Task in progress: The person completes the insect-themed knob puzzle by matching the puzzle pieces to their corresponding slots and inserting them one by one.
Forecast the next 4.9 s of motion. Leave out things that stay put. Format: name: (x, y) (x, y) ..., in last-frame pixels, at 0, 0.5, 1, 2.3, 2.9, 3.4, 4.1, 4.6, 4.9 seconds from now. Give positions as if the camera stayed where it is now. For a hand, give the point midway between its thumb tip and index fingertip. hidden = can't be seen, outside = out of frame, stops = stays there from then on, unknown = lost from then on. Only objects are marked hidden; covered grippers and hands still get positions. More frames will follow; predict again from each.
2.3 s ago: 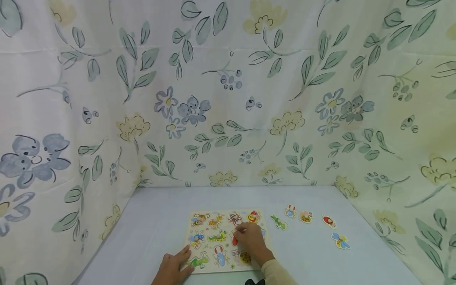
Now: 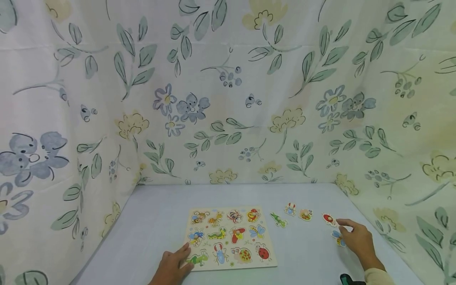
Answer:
blue-winged insect puzzle piece: (338, 237) (338, 236) (332, 236) (329, 233) (311, 217) (288, 212) (262, 220) (256, 226) (255, 230)
right hand: (342, 227) (342, 236) (338, 236) (334, 234) (316, 217) (291, 212) (265, 218) (258, 224) (256, 228)

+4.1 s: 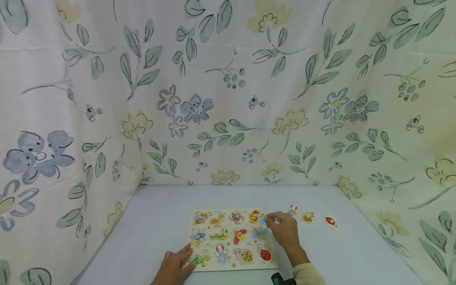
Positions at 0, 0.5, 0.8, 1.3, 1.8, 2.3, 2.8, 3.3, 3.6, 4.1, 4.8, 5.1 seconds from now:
blue-winged insect puzzle piece: (264, 221) (258, 227) (257, 231) stops
right hand: (267, 219) (260, 226) (258, 230) (258, 233) (257, 233) (257, 234) (267, 217) (280, 201) (281, 203) (281, 215) (281, 220) (284, 218)

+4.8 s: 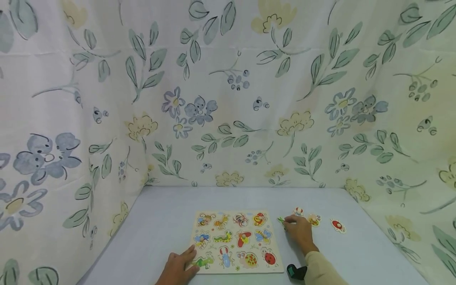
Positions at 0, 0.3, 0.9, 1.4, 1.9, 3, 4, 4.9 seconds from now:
green grasshopper puzzle piece: (284, 222) (286, 222) (284, 215) (277, 210) (261, 211) (218, 235) (198, 260) (198, 261)
right hand: (286, 223) (289, 221) (286, 214) (280, 208) (263, 210) (218, 234) (199, 257) (197, 262)

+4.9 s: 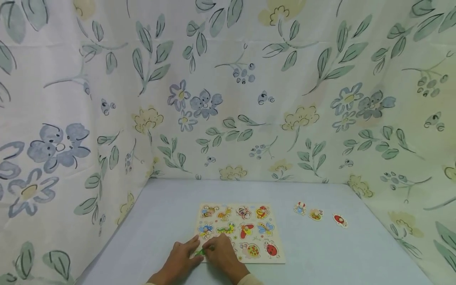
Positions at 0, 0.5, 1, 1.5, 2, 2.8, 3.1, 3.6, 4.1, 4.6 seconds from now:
right hand: (201, 252) (201, 252) (218, 227) (247, 204) (278, 189) (301, 196) (302, 202) (301, 207) (304, 202) (303, 201)

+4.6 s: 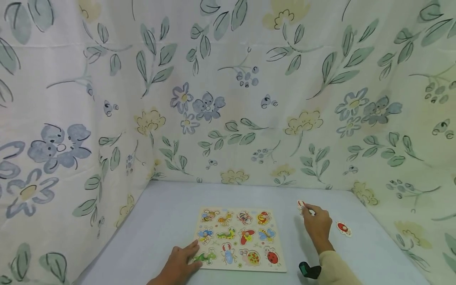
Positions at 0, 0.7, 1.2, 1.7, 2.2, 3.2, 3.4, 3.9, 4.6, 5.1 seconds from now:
blue stag beetle puzzle piece: (302, 208) (295, 208) (278, 212) (259, 220) (244, 227) (228, 249) (227, 251) stops
right hand: (306, 207) (298, 208) (281, 214) (260, 222) (244, 230) (227, 249) (226, 251) (225, 252) (234, 243) (261, 227)

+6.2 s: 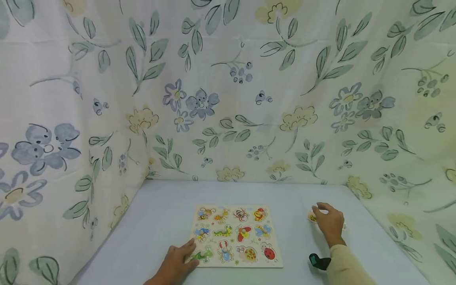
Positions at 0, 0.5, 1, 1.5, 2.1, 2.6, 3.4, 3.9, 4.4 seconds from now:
yellow snail puzzle piece: (313, 217) (313, 217) (314, 216) (312, 216) (310, 212) (298, 213) (264, 225) (249, 235) (244, 246)
right hand: (317, 207) (317, 212) (317, 216) (315, 217) (313, 212) (301, 211) (268, 226) (254, 234) (246, 244)

